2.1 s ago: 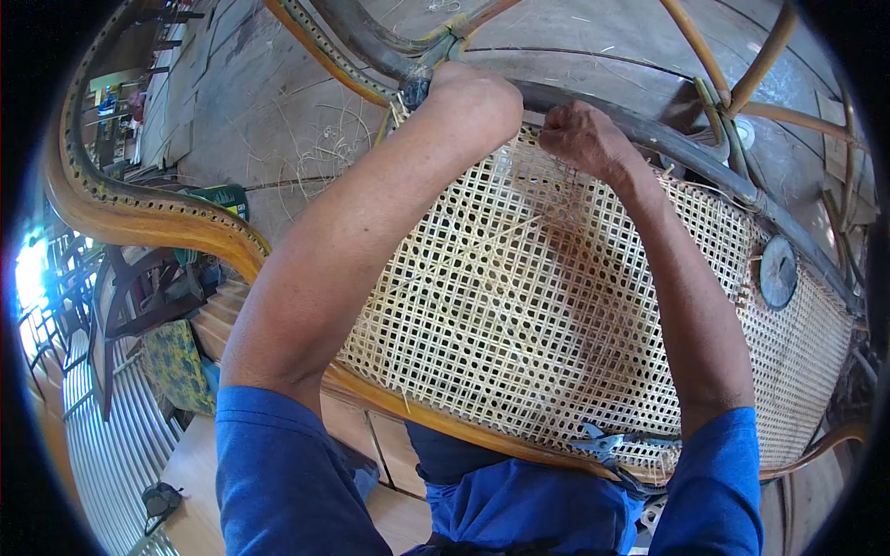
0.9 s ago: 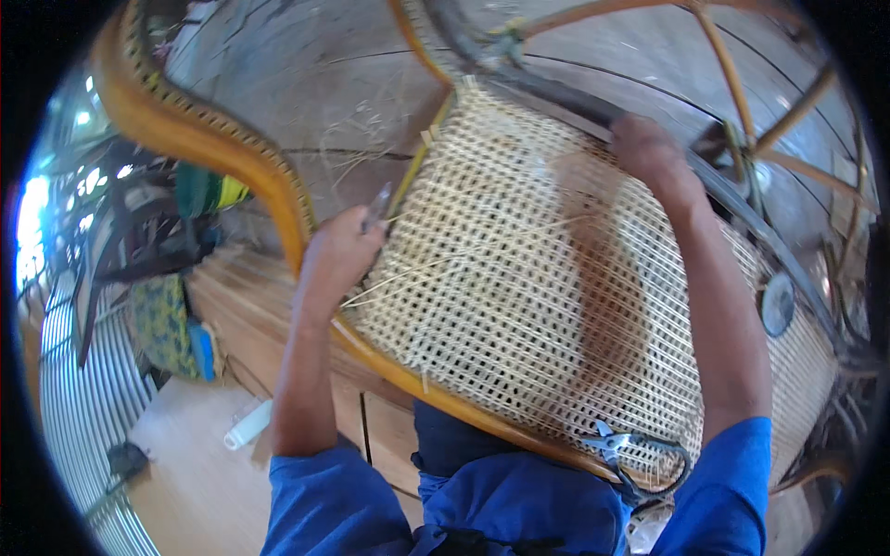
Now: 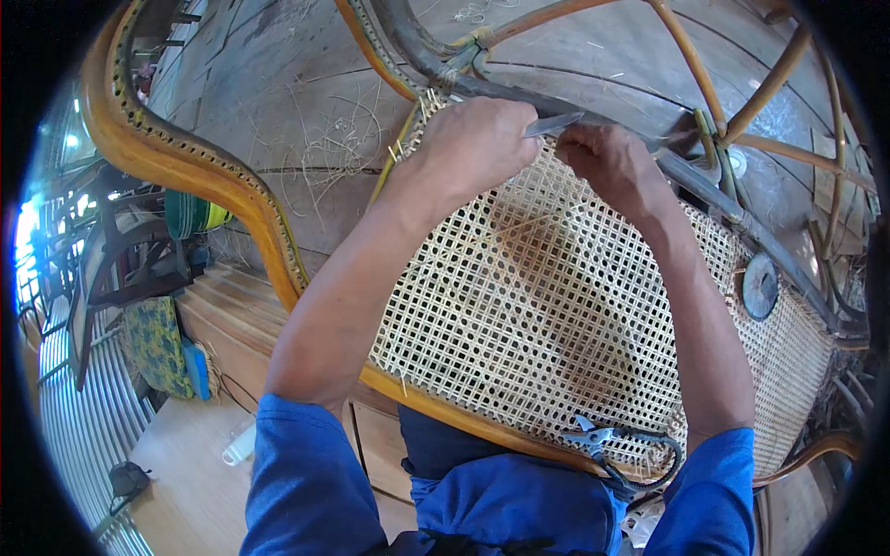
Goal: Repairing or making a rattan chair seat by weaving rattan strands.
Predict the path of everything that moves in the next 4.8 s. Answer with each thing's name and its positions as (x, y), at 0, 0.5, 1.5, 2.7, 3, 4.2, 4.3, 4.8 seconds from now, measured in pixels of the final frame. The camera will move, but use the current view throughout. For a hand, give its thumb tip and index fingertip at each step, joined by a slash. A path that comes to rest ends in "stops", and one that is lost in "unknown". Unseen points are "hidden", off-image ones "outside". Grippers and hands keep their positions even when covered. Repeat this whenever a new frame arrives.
knife with dark wrapped handle: (545, 125) (447, 111) (449, 146) (438, 132) (424, 97) hidden hidden (416, 130)
left hand: (532, 137)/(508, 134) (509, 133)/(507, 134) (443, 142)/(410, 135) (499, 157)/(501, 150) (503, 134)/(490, 132) (491, 141)/(485, 136) (493, 131)/(488, 123) (498, 149)/(491, 146)
right hand: (559, 150)/(559, 142) (575, 154)/(581, 157) (536, 124)/(536, 104) (548, 142)/(553, 144) (545, 143)/(545, 125) (534, 147)/(546, 147) (541, 146)/(548, 147) (535, 152)/(547, 147)

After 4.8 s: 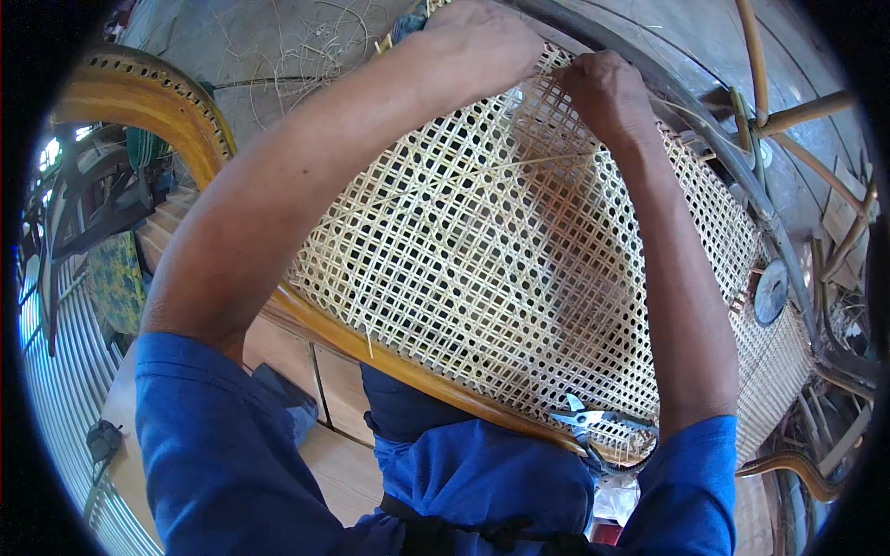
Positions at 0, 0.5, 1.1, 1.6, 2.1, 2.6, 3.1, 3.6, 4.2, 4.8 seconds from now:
knife with dark wrapped handle: (410, 26) (420, 15) outside (518, 40) (466, 34) (513, 52) (529, 59) (484, 70) (641, 60) (683, 235)
left hand: (516, 62)/(505, 59) (490, 34)/(479, 36) (470, 23)/(418, 21) (514, 49)/(486, 35) (467, 54)/(440, 73) (560, 68)/(528, 86) (525, 76)/(490, 88) (491, 89)/(447, 98) (768, 39)/(707, 48) (621, 93)/(604, 90)
right hand: (558, 77)/(570, 74) (567, 65)/(563, 54) (557, 59)/(557, 51) (540, 64)/(535, 56) (518, 43)/(525, 49) (632, 75)/(633, 76) (637, 86)/(631, 83) (614, 71)/(606, 68) (733, 143)/(624, 80) (709, 241)/(652, 240)

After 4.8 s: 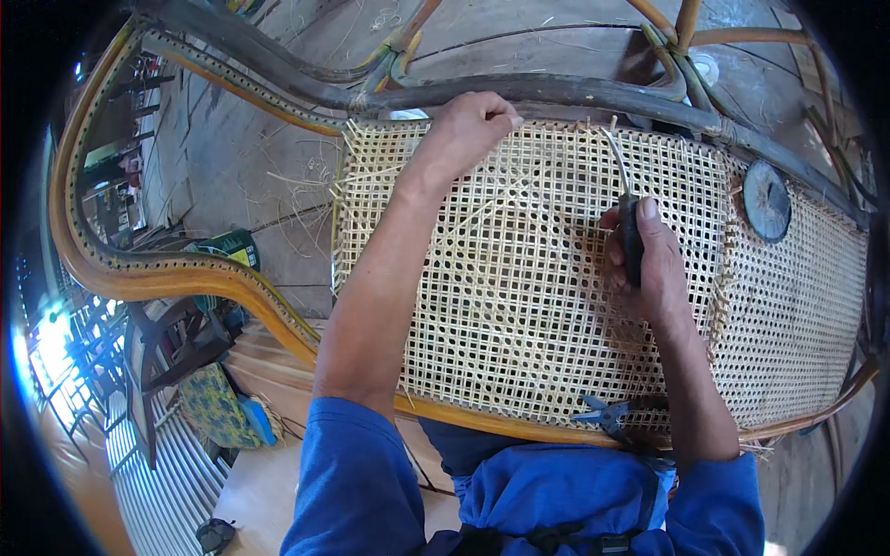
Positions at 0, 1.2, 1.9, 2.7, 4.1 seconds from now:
knife with dark wrapped handle: (627, 206) (619, 203) (576, 141) (536, 136) (532, 140)
left hand: (517, 118)/(509, 122) (467, 126)/(462, 137) (474, 122)/(473, 130) (476, 124)/(472, 127) (487, 123)/(482, 118)
right hand: (649, 198)/(607, 226) (642, 187)/(605, 214) (577, 135)/(584, 156) (519, 121)/(534, 138) (526, 157)/(548, 153)

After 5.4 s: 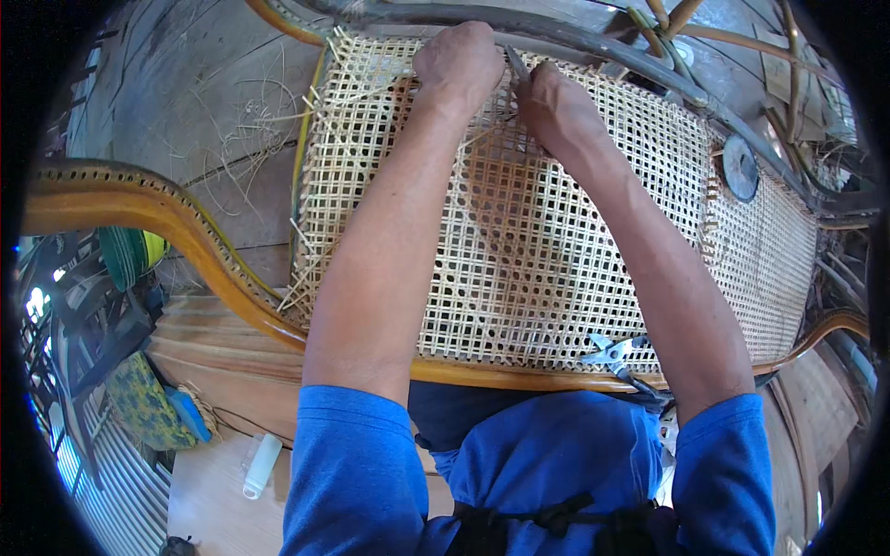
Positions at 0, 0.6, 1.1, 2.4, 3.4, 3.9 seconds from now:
knife with dark wrapped handle: (520, 75) (515, 37) (528, 21) (542, 103) (550, 118) (555, 125)
thin rattan strand: hidden hidden hidden (537, 50) (537, 50) (512, 37)
left hand: (489, 49)/(484, 47) (477, 45)/(472, 43) (492, 51)/(488, 47) (441, 72)/(417, 83) (442, 60)/(425, 66) (481, 25)/(465, 34)
right hand: (525, 87)/(534, 91) (532, 60)/(527, 62) (543, 46)/(540, 52) (509, 86)/(529, 104) (500, 78)/(505, 79) (548, 130)/(557, 139)

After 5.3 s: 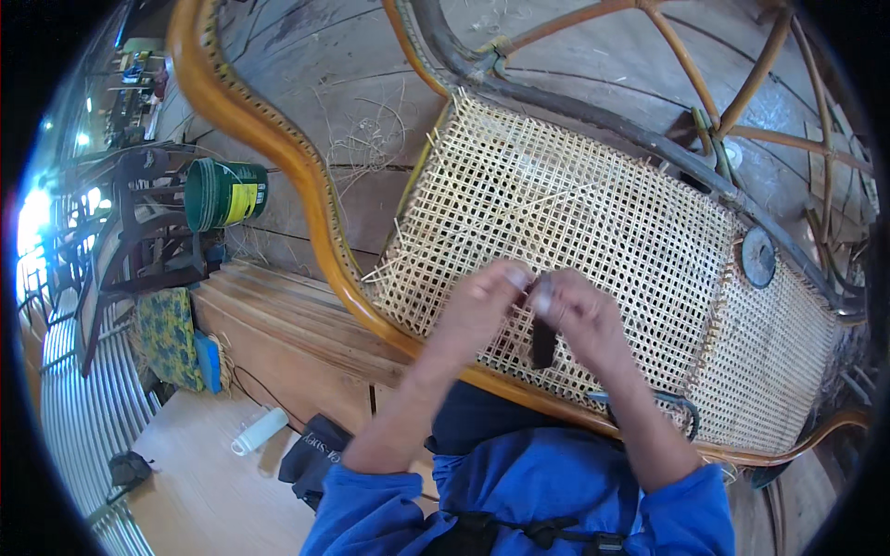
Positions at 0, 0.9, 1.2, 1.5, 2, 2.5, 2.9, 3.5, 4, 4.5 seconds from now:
knife with dark wrapped handle: (542, 327) (486, 390) (526, 390) (504, 342) (535, 251) (495, 98) (512, 112) (438, 78) (473, 60) (451, 57)
thin rattan strand: (528, 288) hidden hidden hidden (563, 245) (620, 70) (540, 123) (535, 124) (534, 126) (526, 118)
left hand: (519, 274)/(529, 275) (512, 393)/(520, 387) (550, 405)/(549, 398) (526, 349)/(523, 344) (548, 257)/(541, 249) (510, 120)/(482, 131) (501, 106)/(493, 108) (496, 99)/(489, 99) (514, 99)/(518, 97) (502, 90)/(498, 84)
right hand: (535, 303)/(533, 300) (654, 330)/(638, 330) (660, 343)/(644, 341) (686, 321)/(671, 319) (573, 258)/(569, 243) (639, 70)/(641, 73) (550, 123)/(555, 128) (550, 131)/(554, 129) (547, 127)/(546, 127) (546, 118)/(540, 119)

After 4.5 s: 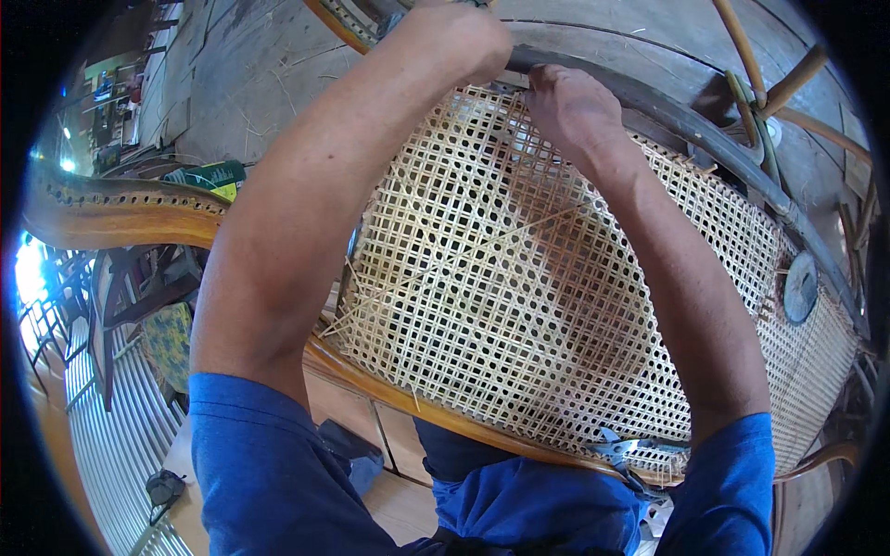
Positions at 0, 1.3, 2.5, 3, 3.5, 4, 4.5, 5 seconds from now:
knife with dark wrapped handle: (394, 22) (497, 78) (368, 66) (433, 69) (503, 82) (490, 78) (451, 81) (395, 101)
left hand: (473, 58)/(469, 48) (482, 94)/(476, 86) (477, 82)/(465, 70) (478, 98)/(491, 88) (468, 87)/(466, 78) (442, 84)/(435, 73) (395, 97)/(393, 83) (380, 101)/(369, 96)
right hand: (541, 91)/(533, 89) (545, 88)/(543, 82) (524, 104)/(530, 100) (526, 113)/(528, 97) (528, 91)/(532, 86) (534, 103)/(512, 87) (520, 86)/(522, 85) (558, 85)/(562, 80)

